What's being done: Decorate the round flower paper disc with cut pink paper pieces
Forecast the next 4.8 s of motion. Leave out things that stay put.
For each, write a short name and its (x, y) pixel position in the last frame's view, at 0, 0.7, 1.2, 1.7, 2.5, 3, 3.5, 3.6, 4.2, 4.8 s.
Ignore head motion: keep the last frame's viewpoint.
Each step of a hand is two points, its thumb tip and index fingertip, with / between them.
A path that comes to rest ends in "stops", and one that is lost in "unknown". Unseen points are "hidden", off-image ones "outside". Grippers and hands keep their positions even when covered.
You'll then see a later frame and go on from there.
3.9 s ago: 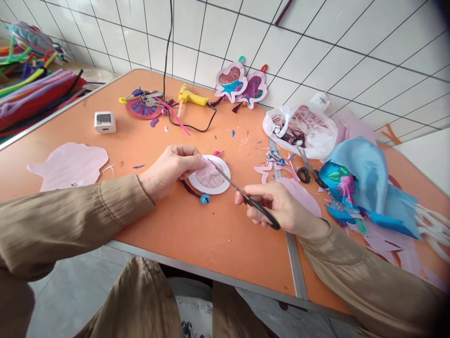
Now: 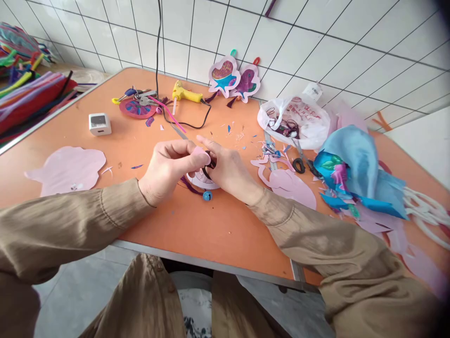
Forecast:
black-handled scissors: (193, 146) (214, 151) (203, 153) (211, 147) (232, 134) (238, 132) (229, 140) (232, 138) (234, 138) (229, 138)
small pink paper piece: (200, 153) (200, 153) (208, 184) (206, 166) (209, 163) (208, 157) (208, 160) (210, 159) (212, 157) (211, 163)
left hand: (208, 157)/(202, 165) (206, 156)/(199, 163) (212, 191)/(203, 196) (214, 174)/(205, 176) (219, 180)/(213, 178) (217, 164)/(213, 173) (220, 169)/(212, 179) (215, 165)/(211, 175) (219, 167)/(207, 179) (212, 169)/(206, 184)
right hand: (206, 165)/(195, 139) (218, 160)/(209, 135) (211, 165)/(197, 134) unknown

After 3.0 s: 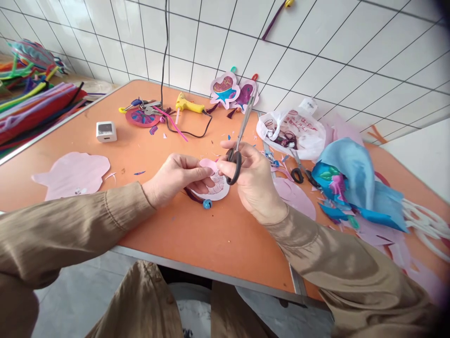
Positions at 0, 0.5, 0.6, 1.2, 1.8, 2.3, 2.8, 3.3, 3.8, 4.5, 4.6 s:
black-handled scissors: (238, 143) (229, 150) (232, 148) (234, 148) (230, 148) (236, 147) (235, 149) (237, 155) (224, 188) (220, 191) (220, 191)
small pink paper piece: (209, 165) (210, 169) (211, 167) (213, 165) (212, 171) (212, 172) (212, 177) (211, 168) (210, 164) stops
left hand: (218, 172)/(214, 181) (220, 178)/(213, 187) (216, 173)/(211, 182) (220, 175)/(208, 187) (213, 177)/(207, 191) (215, 177)/(208, 186) (223, 185)/(212, 190) (216, 172)/(206, 183) (215, 167)/(207, 182) stops
right hand: (216, 162)/(224, 145) (204, 170)/(215, 155) (206, 167)/(217, 153) (207, 162)/(220, 152) (208, 169)/(218, 153) (213, 165)/(222, 152) (216, 170)/(220, 156) (237, 159)/(223, 165) (218, 198)/(217, 201) (211, 203)/(214, 206) (208, 203)/(213, 205)

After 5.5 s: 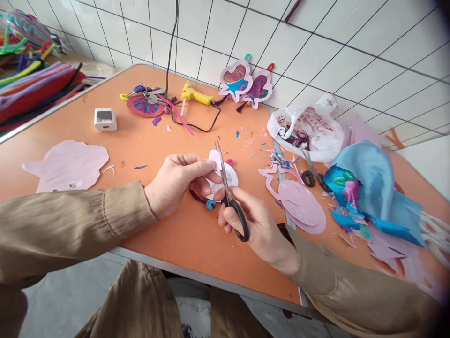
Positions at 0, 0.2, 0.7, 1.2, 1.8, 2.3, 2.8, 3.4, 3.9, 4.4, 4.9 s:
small pink paper piece: (215, 160) (215, 158) (214, 158) (214, 158) (214, 158) (214, 158) (214, 157) (213, 157) (212, 156) (210, 155) (208, 154)
left hand: (218, 164)/(215, 178) (218, 163)/(213, 178) (217, 163)/(214, 177) (217, 163)/(214, 176) (218, 162)/(215, 175) (219, 163)/(213, 174) (219, 162)/(210, 175) (218, 161)/(209, 173) (215, 160)/(207, 172) (212, 159)/(200, 170) (210, 155)/(197, 169)

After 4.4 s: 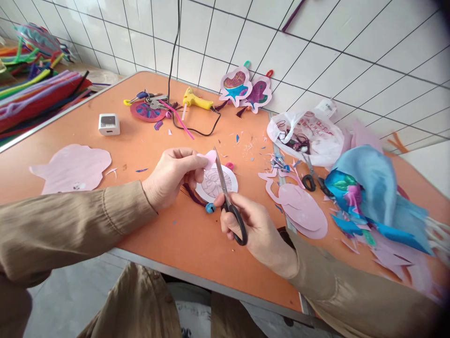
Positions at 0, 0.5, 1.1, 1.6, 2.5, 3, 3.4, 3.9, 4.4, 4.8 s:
small pink paper piece: (210, 159) (207, 157) (206, 157) (206, 156) (202, 150) (208, 156) (209, 164) (210, 167) stops
left hand: (211, 163)/(200, 174) (209, 159)/(196, 173) (207, 159)/(194, 171) (208, 158)/(193, 170) (206, 149)/(185, 163) (214, 155)/(195, 170) (215, 165)/(199, 177) (212, 169)/(196, 178) stops
right hand: (216, 213)/(219, 212) (215, 211)/(218, 211) (216, 211)/(218, 212) (214, 212)/(220, 214) (219, 211)/(220, 214) (227, 209)/(224, 207) (236, 212)/(226, 213) (232, 211)/(223, 211) stops

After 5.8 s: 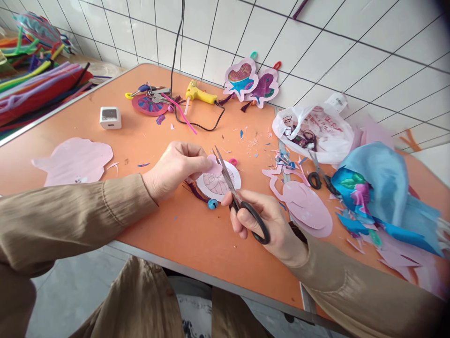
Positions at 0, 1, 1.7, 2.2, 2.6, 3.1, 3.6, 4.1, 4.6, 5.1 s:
black-handled scissors: (234, 193) (235, 194) (259, 164) (256, 170) (254, 172) (258, 174) (258, 166) (249, 155) stops
small pink paper piece: (214, 164) (213, 163) (216, 154) (196, 126) (208, 146) (218, 156) (223, 166) (222, 161) (219, 164) (208, 162)
left hand: (217, 165)/(204, 174) (218, 164)/(205, 172) (222, 154)/(198, 172) (203, 130)/(186, 144) (218, 147)/(206, 153) (227, 156)/(211, 167) (231, 174)/(219, 177) (230, 168)/(212, 173) (226, 168)/(211, 177) (213, 165)/(207, 165)
right hand: (234, 207)/(226, 207) (234, 206)/(225, 208) (234, 180)/(238, 170) unknown

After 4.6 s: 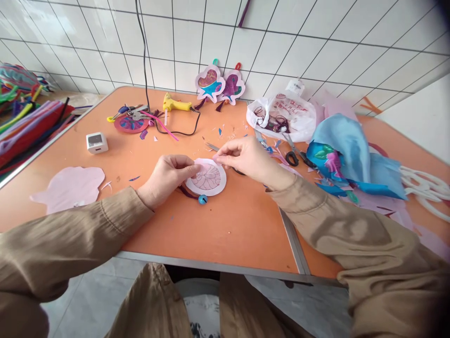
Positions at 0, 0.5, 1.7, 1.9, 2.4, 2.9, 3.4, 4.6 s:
small pink paper piece: (200, 164) (192, 165) (193, 163) (194, 165) (189, 169) (188, 167) (189, 166) (193, 162)
left hand: (206, 166)/(196, 177) (197, 166)/(192, 168) (194, 164)/(188, 164) (194, 165)/(187, 168) (186, 168)/(179, 174) (184, 153)/(178, 171) (188, 168)/(183, 172) (202, 166)/(192, 170)
right hand: (210, 160)/(215, 164) (219, 165)/(217, 166) (222, 168)/(227, 175) (220, 166)/(228, 174) (221, 163)/(227, 171) (218, 166)/(221, 172) (217, 171)/(217, 170) (212, 164)/(219, 161)

